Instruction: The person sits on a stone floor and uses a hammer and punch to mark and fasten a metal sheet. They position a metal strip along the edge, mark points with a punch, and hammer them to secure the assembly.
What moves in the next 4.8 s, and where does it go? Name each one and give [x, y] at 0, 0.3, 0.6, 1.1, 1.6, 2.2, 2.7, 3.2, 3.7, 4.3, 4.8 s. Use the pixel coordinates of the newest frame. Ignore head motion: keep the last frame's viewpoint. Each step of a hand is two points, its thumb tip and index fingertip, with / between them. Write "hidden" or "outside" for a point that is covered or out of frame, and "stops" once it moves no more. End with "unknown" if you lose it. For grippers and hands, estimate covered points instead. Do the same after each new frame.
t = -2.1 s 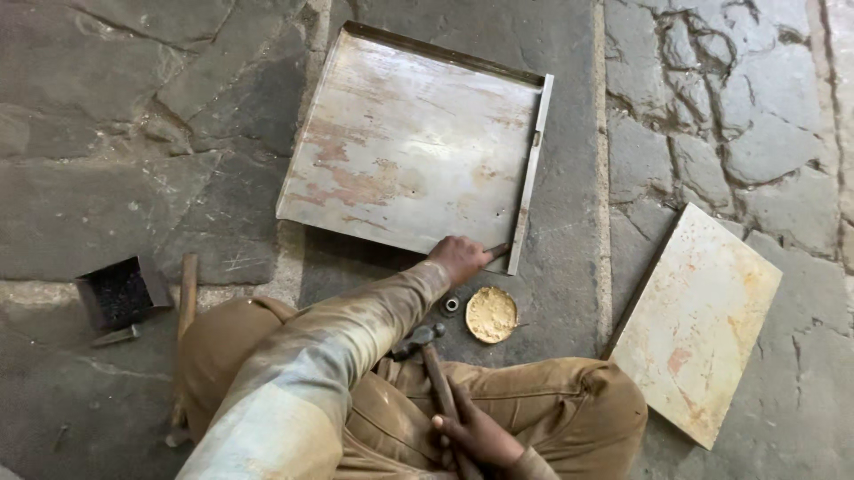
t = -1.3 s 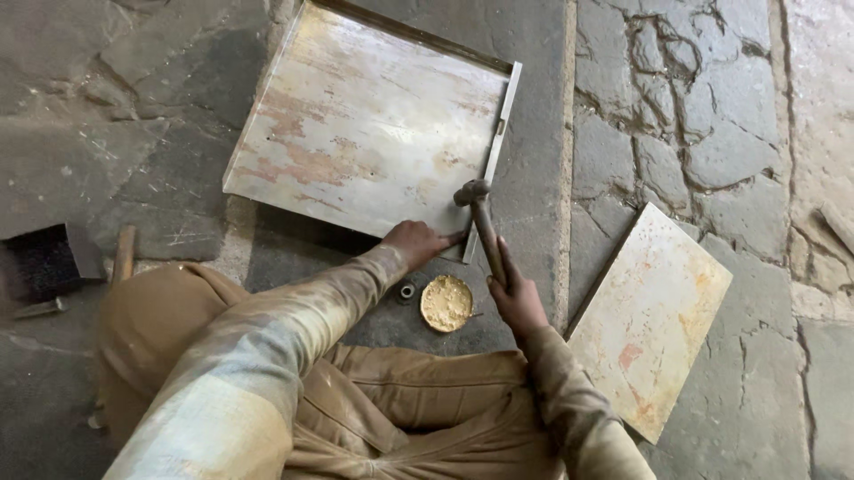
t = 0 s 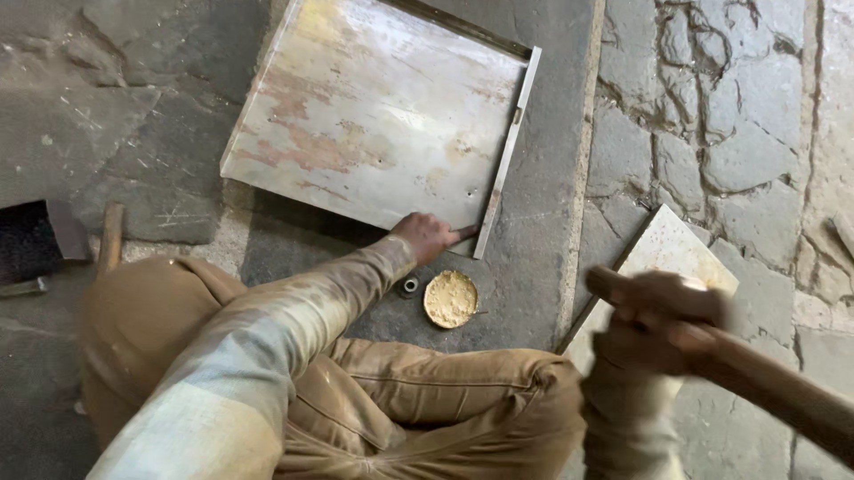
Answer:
large metal panel with folded edges: [384, 117] [385, 110] [381, 125] [381, 125] [381, 125] [381, 125] [381, 131] [385, 119] [508, 232] [496, 246] [498, 251]
ball-peen hammer with dark wooden handle: [774, 387] [525, 268] [419, 355] [395, 411] stops
left hand: [439, 235]/[475, 227] [444, 235]/[458, 230] [446, 215]/[444, 209] [76, 213]/[84, 213] [76, 218]/[78, 215] [173, 232]/[167, 222] [255, 97]/[244, 97] [286, 124]/[267, 116] [392, 246]/[381, 217] [379, 273]/[386, 249] [379, 284]/[383, 260]
right hand: [607, 298]/[647, 272] [504, 307]/[537, 260] [437, 384]/[448, 339] [417, 329]/[416, 304] [308, 300]/[298, 281] [248, 255]/[240, 237] [364, 212]/[361, 211] [403, 183]/[401, 180] [531, 353]/[524, 339] [420, 306]/[398, 292] [410, 335]/[392, 318]

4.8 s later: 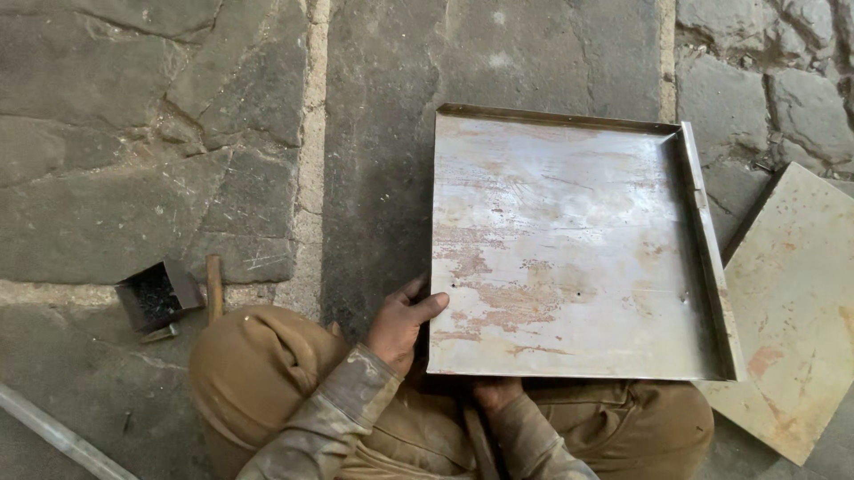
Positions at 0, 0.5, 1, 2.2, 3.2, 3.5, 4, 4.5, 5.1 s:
large metal panel with folded edges: [574, 247] [574, 244] [572, 244] [571, 243] [574, 218] [636, 120] [614, 147] [612, 150] [620, 148]
left hand: [445, 299]/[447, 272] [444, 303]/[424, 268] [442, 309]/[440, 272] [441, 305]/[436, 270] [452, 234]/[458, 224] [491, 136]/[494, 129] [502, 163]/[493, 163] [496, 171]/[483, 174] [518, 112]/[502, 119]
right hand: [489, 341]/[469, 325] [502, 338]/[477, 322] [493, 320]/[469, 307] [479, 304]/[462, 291] [521, 297]/[513, 274] [619, 241]/[597, 215] [574, 246]/[559, 255] [506, 184]/[507, 180] [510, 194]/[510, 186]

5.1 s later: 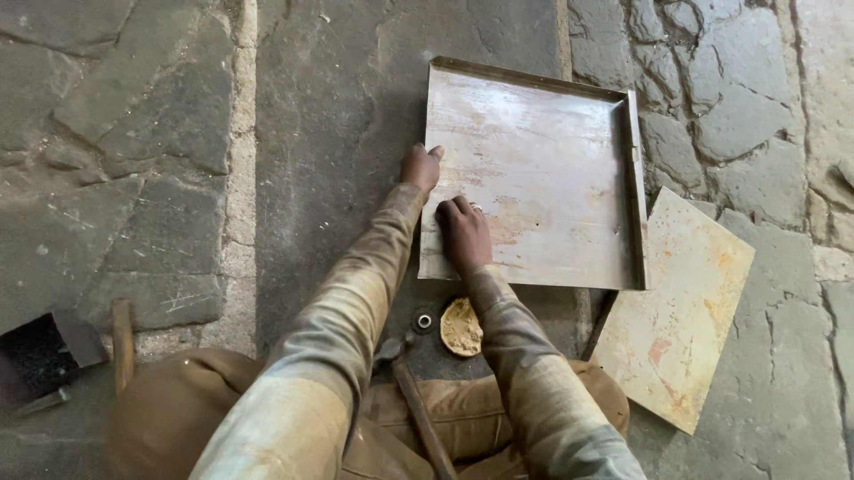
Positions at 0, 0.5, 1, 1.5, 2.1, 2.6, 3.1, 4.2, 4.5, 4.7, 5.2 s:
ball-peen hammer with dark wooden handle: [419, 413] [437, 395] [462, 272] [475, 269] [550, 248] [498, 264] [489, 317] [406, 426] stops
left hand: [445, 142]/[430, 148] [456, 142]/[443, 143] [456, 141]/[444, 142] [457, 145]/[445, 145] [458, 142]/[445, 144] [457, 137]/[442, 139] [454, 137]/[434, 139] [66, 321]/[54, 313] [283, 347]/[282, 332] [468, 372]/[478, 355] [451, 213]/[481, 204]
right hand: [443, 218]/[443, 211] [450, 444]/[460, 399] [469, 301]/[497, 261] [478, 308]/[506, 265] [531, 309]/[575, 265] [497, 322]/[524, 286] [478, 366]/[504, 317] [432, 416]/[421, 382] [409, 391]/[400, 359] [472, 361]/[467, 345] [514, 333]/[508, 318]

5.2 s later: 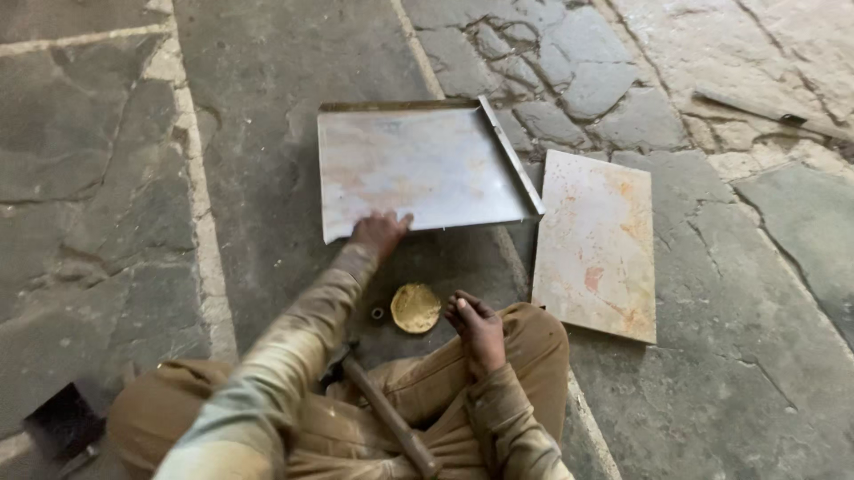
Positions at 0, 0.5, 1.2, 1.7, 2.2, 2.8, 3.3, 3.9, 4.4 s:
large metal panel with folded edges: [424, 169] [353, 207] [355, 205] [366, 199] [365, 188] stops
ball-peen hammer with dark wooden handle: [383, 407] [383, 407] [383, 407] [383, 407] [383, 407] [377, 397] [418, 252] [465, 223] [487, 215]
left hand: [386, 228]/[408, 214] [325, 277]/[349, 259] [329, 294]/[349, 257] [363, 281]/[387, 229] [377, 275]/[394, 222] [390, 266]/[408, 243] [389, 269]/[412, 243] stops
right hand: [461, 303]/[456, 295] [377, 269]/[374, 263] [386, 277]/[384, 275] [412, 254]/[395, 244] [418, 237]/[399, 230] [398, 422]/[398, 401] [443, 295]/[452, 256] [463, 250]/[461, 240] [463, 240]/[470, 206]

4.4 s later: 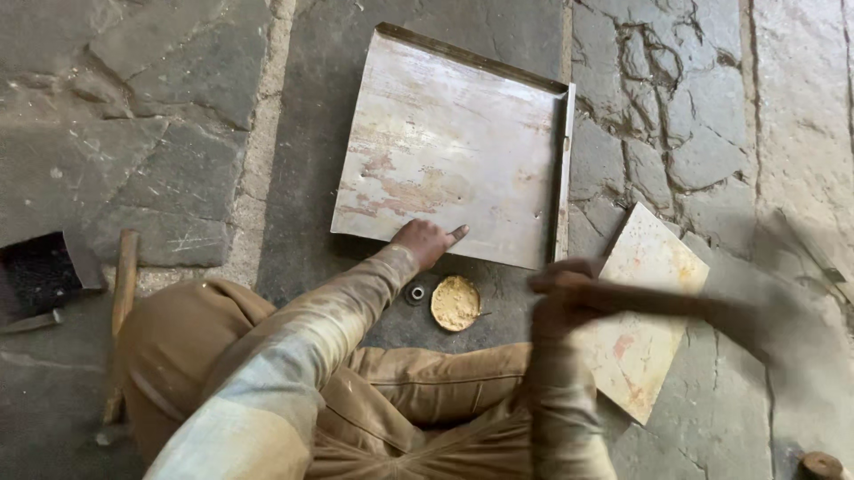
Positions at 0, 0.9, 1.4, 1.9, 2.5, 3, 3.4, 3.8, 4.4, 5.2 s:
large metal panel with folded edges: [456, 149] [451, 145] [522, 108] outside outside outside outside [801, 387] [664, 137] [586, 125]
ball-peen hammer with dark wooden handle: [660, 301] [529, 294] [443, 410] stops
small rust-spotted metal sheet: [643, 317] [643, 317] [643, 317] [643, 317] [643, 317] [635, 320] [686, 292] [495, 151] [450, 144] [450, 144]
small steel block: hidden hidden [452, 200] [452, 200] [374, 224] [374, 252] [374, 252] [374, 252] [372, 246] [337, 263]
left hand: [434, 241]/[465, 228] [435, 235]/[468, 220] [506, 98]/[519, 98] outside [350, 225]/[353, 200] [541, 319]/[514, 300] [608, 286]/[584, 281] [418, 180]/[401, 191] [372, 247]/[358, 235] [663, 253]/[704, 195]
right hand: [559, 276]/[589, 249] [505, 340]/[541, 303] [452, 349]/[465, 329] [729, 404]/[775, 407] outside outside outside [759, 466]/[787, 470] [558, 216]/[575, 211] [459, 236]/[468, 223]

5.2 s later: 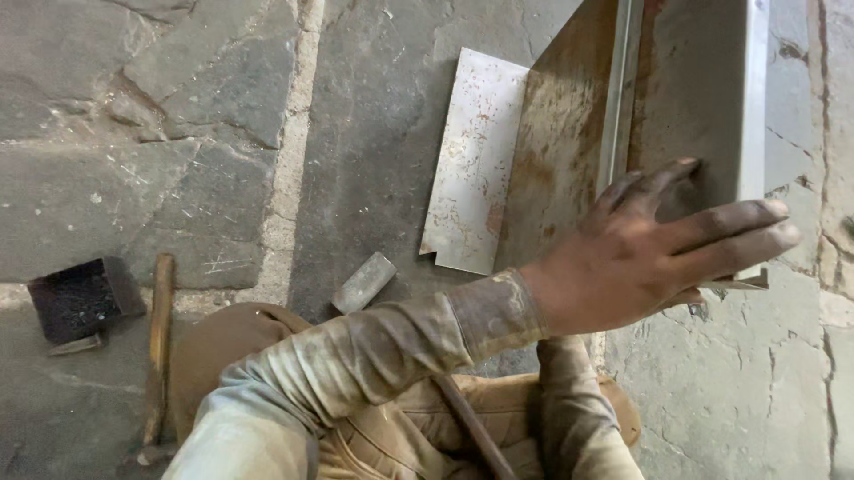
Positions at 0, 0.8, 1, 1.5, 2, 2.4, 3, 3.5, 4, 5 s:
large metal panel with folded edges: [634, 140] [627, 147] [624, 141] [622, 153] [630, 149] [631, 150] [631, 149] [627, 147] [608, 140] [605, 146]
left hand: [725, 290]/[785, 239] [679, 281]/[786, 230] [685, 279]/[794, 234] [677, 268]/[792, 215] [745, 280]/[783, 222] [753, 283]/[797, 225] [747, 276]/[788, 222] [741, 272]/[779, 215] [715, 259]/[754, 205] [712, 253]/[753, 199]
right hand: [489, 249]/[499, 235] [487, 281]/[498, 267] [488, 283]/[497, 269] [491, 281]/[497, 263] [496, 280]/[503, 261] [496, 280]/[503, 259] [496, 280]/[503, 258] [495, 269]/[501, 247] [488, 265]/[494, 239] [488, 265]/[487, 245]

